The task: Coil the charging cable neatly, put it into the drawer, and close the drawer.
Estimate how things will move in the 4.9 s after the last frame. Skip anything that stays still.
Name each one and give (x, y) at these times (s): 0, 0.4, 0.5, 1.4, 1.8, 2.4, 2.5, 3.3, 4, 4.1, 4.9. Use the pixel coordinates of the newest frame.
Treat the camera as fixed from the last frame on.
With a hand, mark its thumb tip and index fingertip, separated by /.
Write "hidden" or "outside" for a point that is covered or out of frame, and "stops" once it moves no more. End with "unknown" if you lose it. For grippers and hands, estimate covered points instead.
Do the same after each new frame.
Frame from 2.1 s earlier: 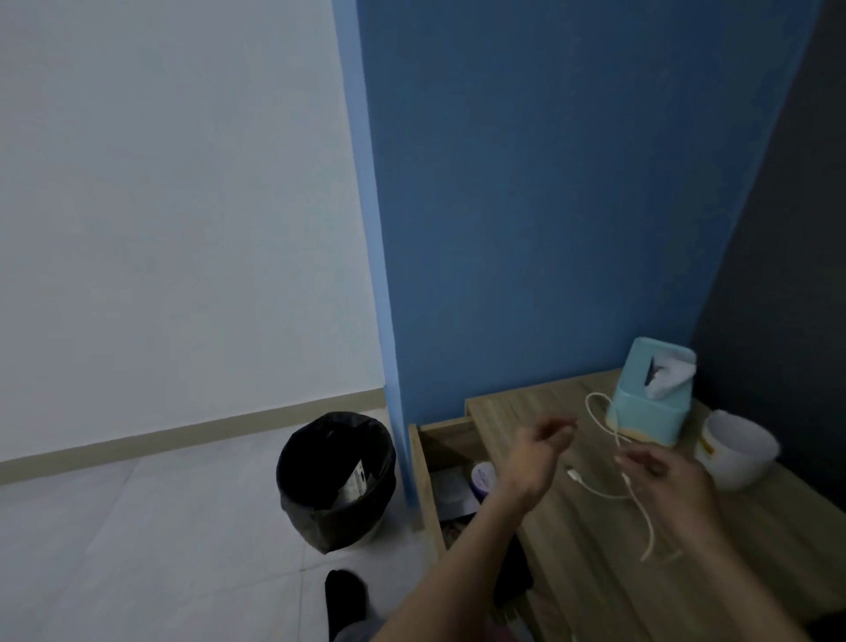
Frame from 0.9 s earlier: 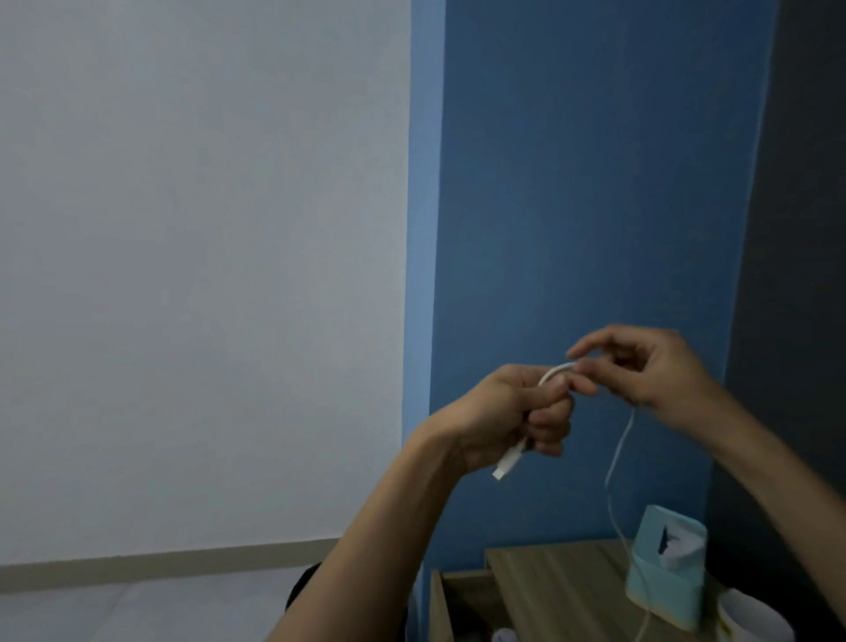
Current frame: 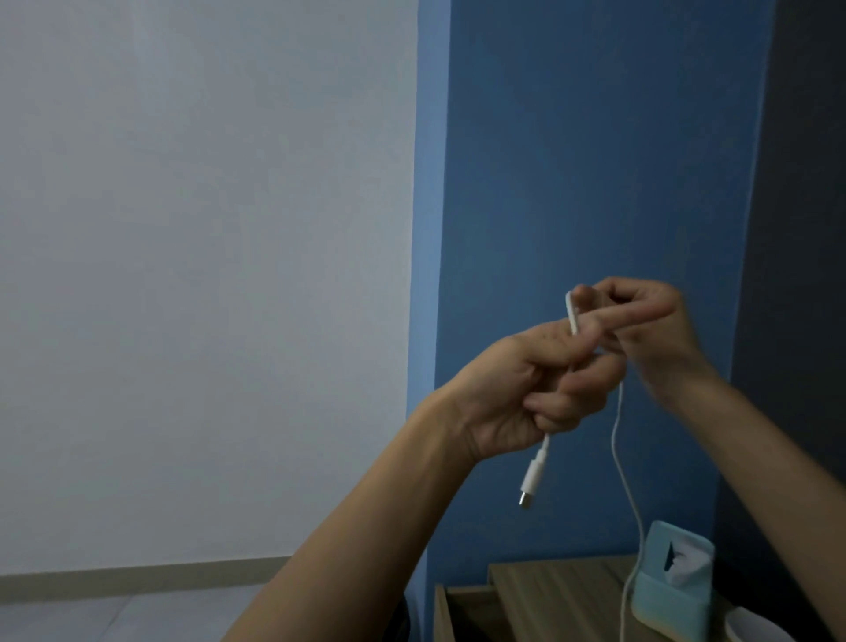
white charging cable: (588, 357) (574, 356) (563, 357) (564, 342) (570, 330) (532, 335) (495, 335) (486, 363) (480, 355) (478, 352) (512, 377)
left hand: (599, 355)/(651, 325) (581, 368)/(659, 283) (576, 358)/(641, 279) (579, 340)/(617, 345) (603, 332)/(631, 358) (548, 315)/(586, 294) (516, 330)/(562, 285) (506, 309)/(550, 382) (482, 302)/(533, 319) (486, 302)/(524, 316) (536, 374)/(584, 389)
right hand: (564, 287)/(579, 316) (560, 330)/(568, 350) (557, 345)/(565, 367) (578, 336)/(590, 372) (571, 283)/(593, 280) (523, 340)/(529, 375) (502, 372)/(494, 414) (502, 315)/(518, 315) (484, 371)/(490, 415) (475, 393)/(486, 442) (511, 316)/(521, 325)

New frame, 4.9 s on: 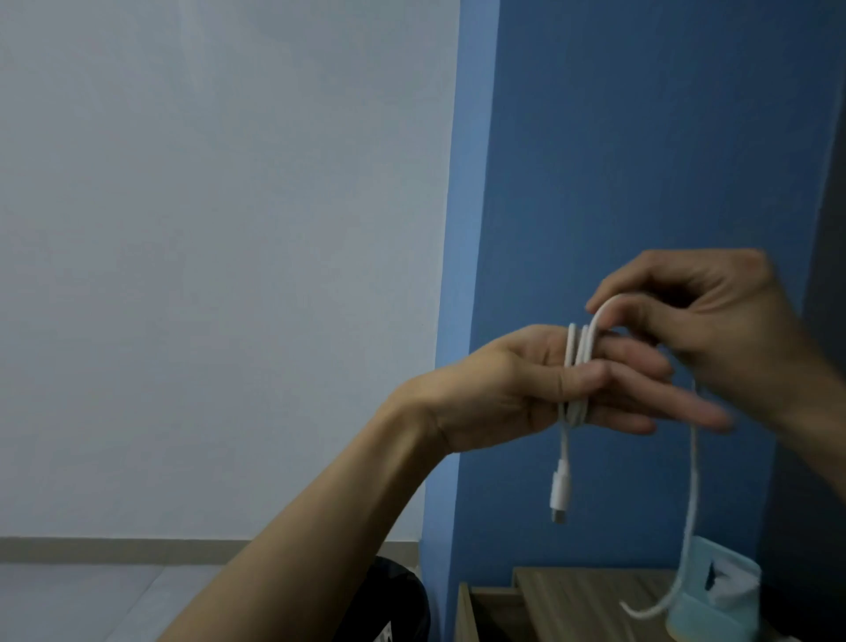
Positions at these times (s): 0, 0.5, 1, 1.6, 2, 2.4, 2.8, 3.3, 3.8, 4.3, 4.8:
white charging cable: (579, 371) (527, 334) (559, 379) (498, 327) (553, 404) (551, 399) (556, 415) (541, 404) (547, 383) (545, 401) (573, 390)
left hand: (603, 368)/(666, 387) (556, 329)/(596, 290) (590, 384)/(625, 410) (527, 316)/(561, 293) (587, 408)/(602, 440) (578, 408)/(598, 436) (563, 341)/(603, 440) (523, 316)/(556, 435) (526, 326)/(553, 424) (509, 321)/(546, 386) (548, 412)/(536, 399)
right hand: (583, 303)/(593, 314) (541, 418)/(535, 447) (569, 342)/(584, 342) (534, 427)/(548, 471) (575, 368)/(576, 378) (589, 372)/(524, 349) (599, 367)/(564, 379) (542, 372)/(531, 384) (536, 343)/(537, 381) (538, 350)/(541, 370) (591, 330)/(598, 353)

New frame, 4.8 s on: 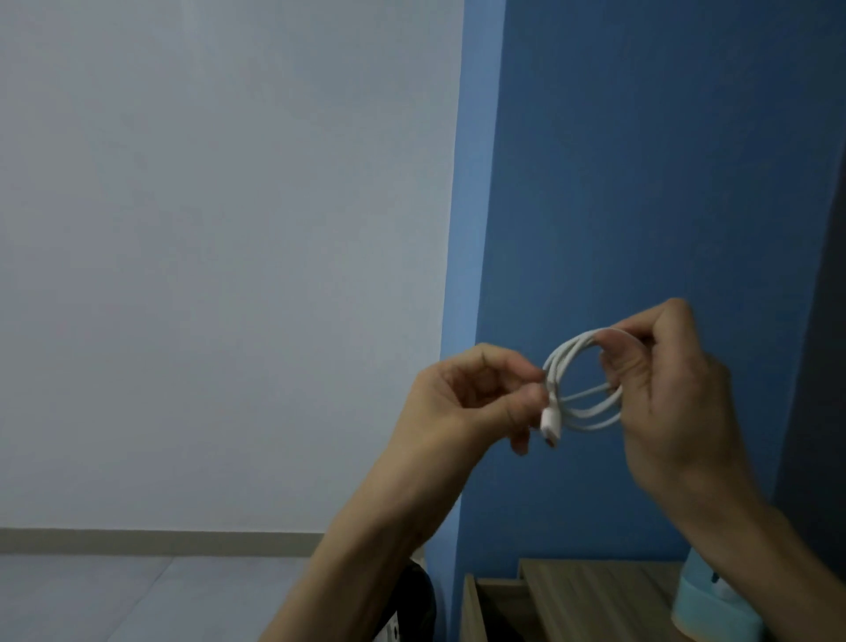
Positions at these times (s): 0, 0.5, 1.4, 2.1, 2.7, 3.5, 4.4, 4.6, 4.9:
white charging cable: (586, 380) (567, 392) (577, 407) (579, 434) (546, 418) (552, 408) (524, 416) (519, 416) (555, 410)
left hand: (561, 401)/(548, 389) (556, 370)/(558, 372) (561, 401)/(567, 395) (559, 403)/(564, 396) (540, 372)/(551, 382) (540, 366)/(549, 376) (523, 377)/(518, 390) (517, 376)/(527, 385) (544, 367)/(562, 379)
right hand: (605, 318)/(611, 343) (580, 346)/(594, 377) (566, 391)/(559, 396) (551, 397)/(537, 400) (624, 426)/(580, 423) (561, 392)/(577, 395) (675, 430)/(624, 446) (690, 488)/(609, 471) (585, 437)/(569, 405)

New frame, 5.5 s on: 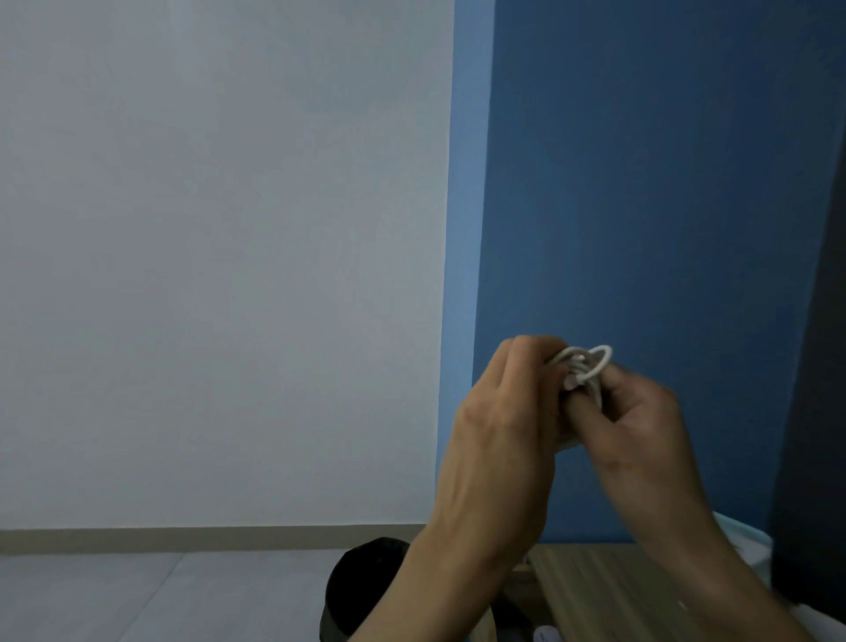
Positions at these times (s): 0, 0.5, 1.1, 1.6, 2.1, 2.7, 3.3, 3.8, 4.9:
white charging cable: (576, 384) (556, 398) (516, 394) (520, 401) (535, 419) (551, 424) (516, 435) (522, 414) outside
wooden drawer: (517, 606) (517, 606) (517, 606) (517, 606) (517, 606) (517, 606) (517, 606) (517, 606) outside
left hand: (567, 367)/(590, 359) (529, 359)/(569, 343) (481, 355)/(516, 342) (506, 360)/(534, 354) (522, 408)/(547, 385) (536, 394)/(552, 374) (515, 388)/(533, 391) (520, 365)/(535, 365) (524, 635)/(522, 625)
right hand: (548, 383)/(534, 393) (578, 398)/(529, 388) (575, 409)/(573, 407) (569, 404)/(519, 395) (568, 396)/(532, 410) (541, 425)/(545, 433) (535, 519)/(527, 502) (535, 428)/(519, 450) outside

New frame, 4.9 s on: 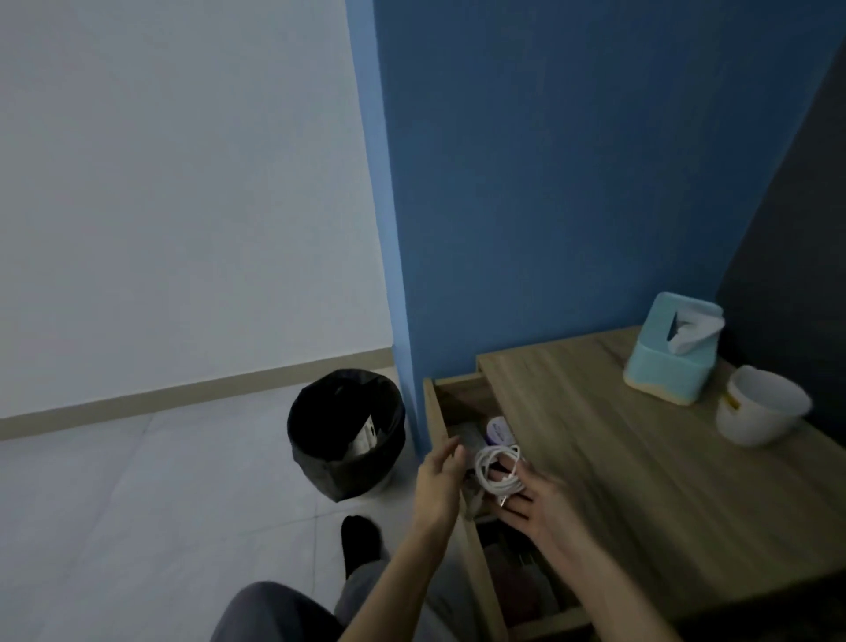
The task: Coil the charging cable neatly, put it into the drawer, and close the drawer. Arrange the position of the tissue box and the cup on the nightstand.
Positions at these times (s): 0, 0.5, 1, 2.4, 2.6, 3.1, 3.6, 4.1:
white charging cable: (500, 471) (498, 495) (478, 492) hidden hidden hidden hidden hidden
wooden drawer: (486, 516) (489, 500) (487, 504) (531, 509) (527, 498) hidden hidden hidden
light blue tissue box: (675, 348) (675, 348) (675, 348) (675, 348) (675, 348) (675, 348) (678, 344) (692, 334)
white cup with yellow label: (761, 406) (761, 406) (761, 406) (761, 406) (761, 406) (761, 406) (783, 391) (782, 393)
left hand: (466, 451)/(466, 439) (474, 513)/(475, 496) (479, 534)/(464, 507) (531, 481)/(541, 487) (521, 475)/(531, 476) (639, 373)/(658, 332) (691, 367)/(702, 336) (708, 353)/(729, 330)
right hand: (514, 459)/(496, 458) (509, 496)/(499, 504) (484, 497)/(485, 498) (587, 451)/(583, 463) (669, 456)/(688, 450) (738, 435)/(806, 434) (744, 437)/(796, 435) (738, 438)/(787, 438)

